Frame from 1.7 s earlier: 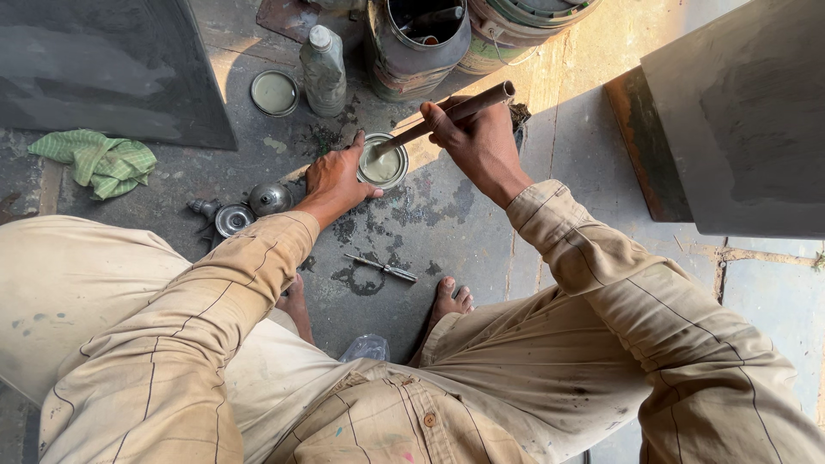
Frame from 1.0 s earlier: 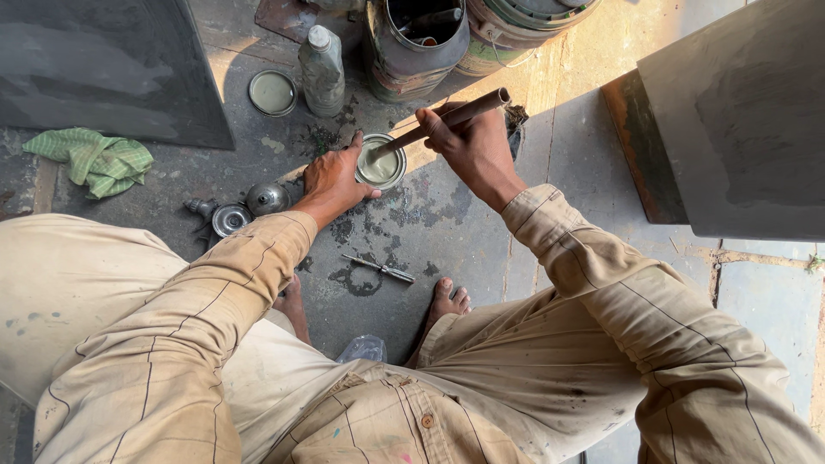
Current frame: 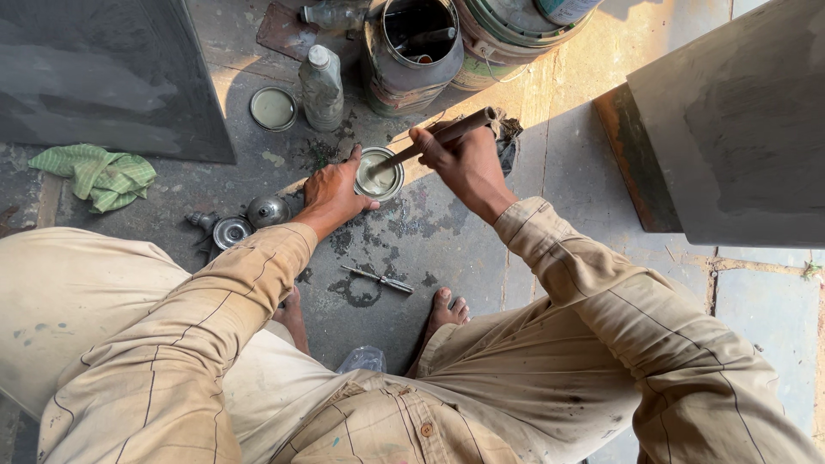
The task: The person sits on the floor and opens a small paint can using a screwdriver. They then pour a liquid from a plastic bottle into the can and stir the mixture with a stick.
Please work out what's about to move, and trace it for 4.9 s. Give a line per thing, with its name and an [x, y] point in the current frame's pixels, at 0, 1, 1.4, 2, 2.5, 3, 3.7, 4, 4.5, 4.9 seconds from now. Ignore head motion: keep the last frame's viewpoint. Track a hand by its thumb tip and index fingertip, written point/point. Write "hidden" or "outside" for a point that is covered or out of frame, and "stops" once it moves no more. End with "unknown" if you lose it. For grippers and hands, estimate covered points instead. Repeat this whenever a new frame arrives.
brown stirring stick: [434, 140] [431, 143] [432, 144] [432, 143] [427, 151] [426, 153] [425, 154] [424, 156] [427, 150] [425, 157]
right hand: [412, 135]/[418, 149] [411, 137]/[417, 154] [411, 139]/[418, 153] [412, 140]/[416, 151] [409, 143]/[413, 156] [408, 147]/[414, 154] stops

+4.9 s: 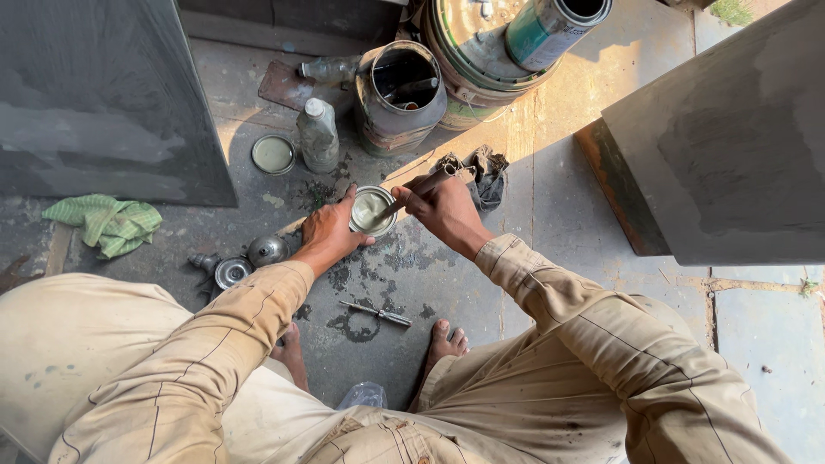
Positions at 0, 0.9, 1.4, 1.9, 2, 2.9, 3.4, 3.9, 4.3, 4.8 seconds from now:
brown stirring stick: [414, 193] [404, 164] [403, 178] [411, 164] [405, 166] [414, 163] [412, 159] [409, 156] [413, 156] [421, 161]
left hand: [371, 242]/[351, 183] [378, 225]/[357, 164] [367, 333]/[353, 303] [373, 361]/[363, 333] [375, 365]/[369, 337] [378, 352]/[365, 323] [381, 247]/[336, 223] [390, 239]/[354, 219] [392, 237]/[344, 210] [362, 248]/[357, 191]
right hand: [397, 189]/[404, 199] [389, 160]/[408, 167] [383, 179]/[404, 192] [391, 164]/[410, 181] [387, 159]/[401, 173] [392, 157]/[409, 172] [392, 154]/[409, 171] [386, 154]/[401, 168] [389, 151]/[407, 166] [397, 160]/[423, 176]

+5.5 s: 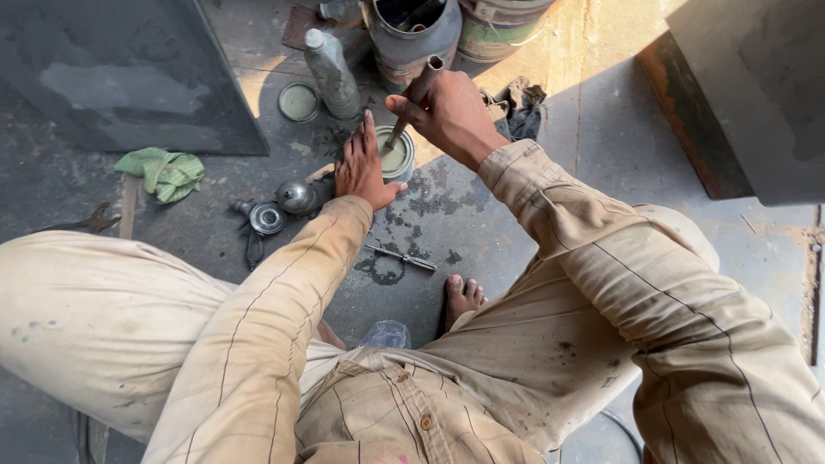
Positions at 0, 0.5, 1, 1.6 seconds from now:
brown stirring stick: [412, 104] [409, 102] [378, 88] [307, 80]
small paint can: [389, 155] [385, 155] [361, 164] [306, 156]
left hand: [404, 186]/[363, 111] [404, 177]/[363, 101] [379, 188]/[332, 102] [331, 189]/[249, 68]
right hand: [386, 101]/[411, 118] [391, 109]/[415, 125] [461, 99]/[448, 74] [479, 159]/[482, 130]

